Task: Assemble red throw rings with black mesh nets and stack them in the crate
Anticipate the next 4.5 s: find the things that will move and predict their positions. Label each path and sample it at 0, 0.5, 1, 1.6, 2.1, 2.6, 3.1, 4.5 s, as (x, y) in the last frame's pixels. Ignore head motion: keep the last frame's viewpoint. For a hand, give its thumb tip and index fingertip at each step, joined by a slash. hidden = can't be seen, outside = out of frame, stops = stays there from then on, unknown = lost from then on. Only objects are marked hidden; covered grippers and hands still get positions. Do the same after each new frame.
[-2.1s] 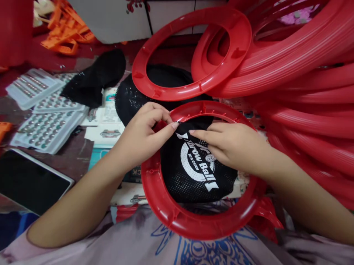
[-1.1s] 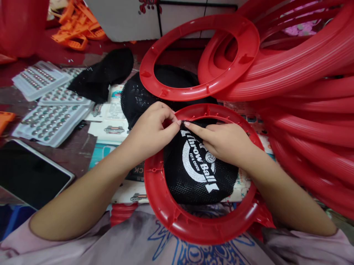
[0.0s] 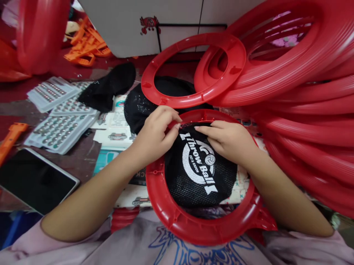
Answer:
red plastic ring: (205, 177) (204, 176) (203, 176) (203, 175) (203, 176) (205, 175) (203, 178) (206, 185)
left hand: (177, 124)/(181, 124) (182, 129)/(190, 124) (183, 130)/(190, 123) (182, 129)/(189, 124) (182, 130)/(190, 125) (185, 135)/(194, 121) (191, 142)/(197, 118) (194, 136)/(197, 129)
right hand: (207, 134)/(194, 128) (206, 129)/(194, 121) (205, 128)/(194, 120) (206, 128)/(193, 120) (203, 128)/(192, 120) (214, 127)/(201, 123) (212, 125)/(200, 120) (214, 134)/(200, 131)

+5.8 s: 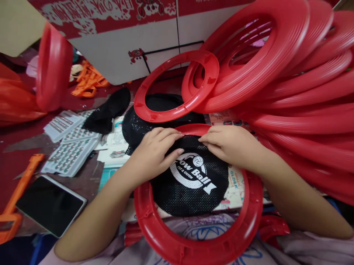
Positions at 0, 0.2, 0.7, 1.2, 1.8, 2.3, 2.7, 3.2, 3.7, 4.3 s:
red plastic ring: (198, 194) (196, 196) (198, 194) (198, 194) (194, 194) (192, 195) (192, 195) (190, 191) stops
black mesh net with Throw Ball logo: (190, 172) (186, 174) (188, 173) (189, 172) (185, 174) (182, 177) (182, 177) (183, 175) stops
left hand: (182, 150)/(184, 138) (181, 147)/(178, 135) (186, 156)/(188, 136) (187, 155)/(190, 133) (177, 144)/(182, 128) (168, 145)/(171, 129) (177, 146)/(184, 140) (178, 148)/(188, 136) stops
right hand: (205, 142)/(199, 142) (202, 145)/(194, 143) (201, 139)/(195, 136) (200, 136)/(196, 134) (203, 149)/(199, 148) (197, 147)/(189, 145) (199, 145)/(190, 142) (198, 142)/(193, 139) (194, 139)/(193, 137) (195, 138)/(193, 135)

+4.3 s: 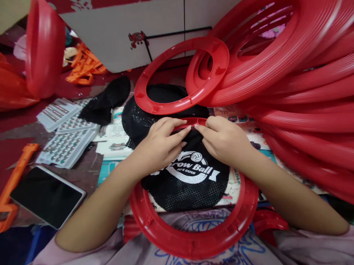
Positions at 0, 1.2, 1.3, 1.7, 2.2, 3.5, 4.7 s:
left hand: (182, 142)/(191, 129) (183, 141)/(191, 129) (183, 141)/(191, 129) (181, 144)/(194, 129) (182, 142)/(192, 124) (183, 136)/(192, 134) (177, 132)/(181, 126)
right hand: (200, 132)/(197, 129) (204, 132)/(200, 131) (205, 132)/(200, 131) (212, 134)/(204, 134) (210, 130)/(203, 129) (204, 133)/(195, 134) (204, 153)/(207, 150)

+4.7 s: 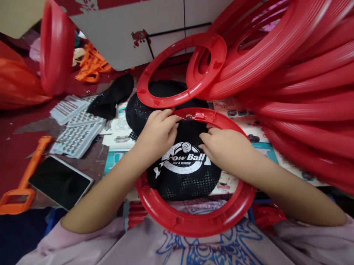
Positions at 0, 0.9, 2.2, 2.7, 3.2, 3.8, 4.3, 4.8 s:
red plastic ring: (196, 172) (195, 176) (193, 176) (194, 176) (194, 174) (193, 174) (195, 176) (194, 180)
black mesh net with Throw Ball logo: (183, 160) (181, 161) (180, 161) (181, 161) (181, 161) (181, 160) (181, 161) (181, 168)
left hand: (177, 123)/(181, 119) (178, 123)/(181, 124) (177, 122)/(176, 125) (177, 120)/(177, 123) (181, 131)/(191, 126) (183, 133)/(192, 121) (178, 126)/(187, 119) (167, 131)/(171, 113)
right hand: (203, 144)/(206, 142) (190, 142)/(191, 142) (194, 129)/(185, 123) (195, 130)/(188, 126) (200, 126)/(196, 127) (200, 122)/(198, 123) (202, 135)/(200, 136) (203, 135)/(193, 133)

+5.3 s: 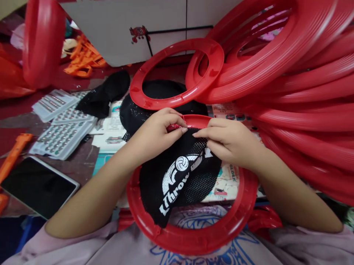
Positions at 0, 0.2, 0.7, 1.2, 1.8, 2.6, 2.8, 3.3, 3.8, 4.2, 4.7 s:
red plastic ring: (192, 184) (192, 183) (191, 183) (192, 183) (192, 184) (198, 179) (199, 179) (199, 180) (199, 182) (198, 183) (198, 187)
black mesh net with Throw Ball logo: (178, 175) (177, 174) (178, 172) (178, 173) (180, 171) (187, 170) (187, 170) (188, 169) (188, 171) (187, 171) (185, 178)
left hand: (185, 129)/(187, 131) (185, 128)/(182, 131) (184, 125)/(182, 127) (183, 124)/(181, 126) (169, 131)/(174, 125) (183, 136)/(192, 127) (182, 135)/(193, 127) (180, 135)/(191, 122) (181, 135)/(191, 121) (182, 135)/(190, 122) (181, 131)/(178, 126)
right hand: (208, 137)/(193, 136) (206, 136)/(194, 135) (202, 133)/(195, 129) (201, 132)/(195, 129) (209, 135)/(200, 133) (206, 128)/(200, 126) (206, 127)/(200, 125) (205, 126)/(198, 123) (203, 126)/(198, 123) (203, 125)/(198, 124) (205, 135)/(198, 135)

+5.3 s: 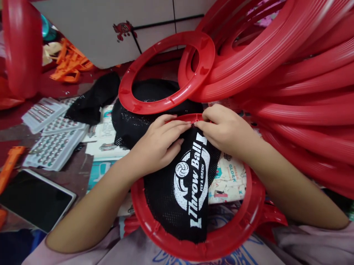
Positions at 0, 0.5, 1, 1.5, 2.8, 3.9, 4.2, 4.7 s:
red plastic ring: (198, 187) (196, 188) (196, 190) (190, 192) (192, 193) stops
black mesh net with Throw Ball logo: (184, 180) (183, 181) (183, 183) (176, 187) (181, 187) (183, 188) (179, 192) (182, 190)
left hand: (181, 140)/(192, 128) (180, 140)/(190, 126) (178, 142)/(187, 128) (171, 143)/(179, 120) (173, 141)/(188, 126) (178, 137)/(185, 126) (175, 136)/(175, 137) (175, 130)/(174, 135)
right hand: (200, 125)/(201, 131) (198, 124)/(197, 128) (204, 137)/(197, 136) (202, 141)/(198, 143) (202, 128)/(199, 130) (204, 146)/(197, 144) (208, 147)/(195, 143) (202, 147)/(183, 145)

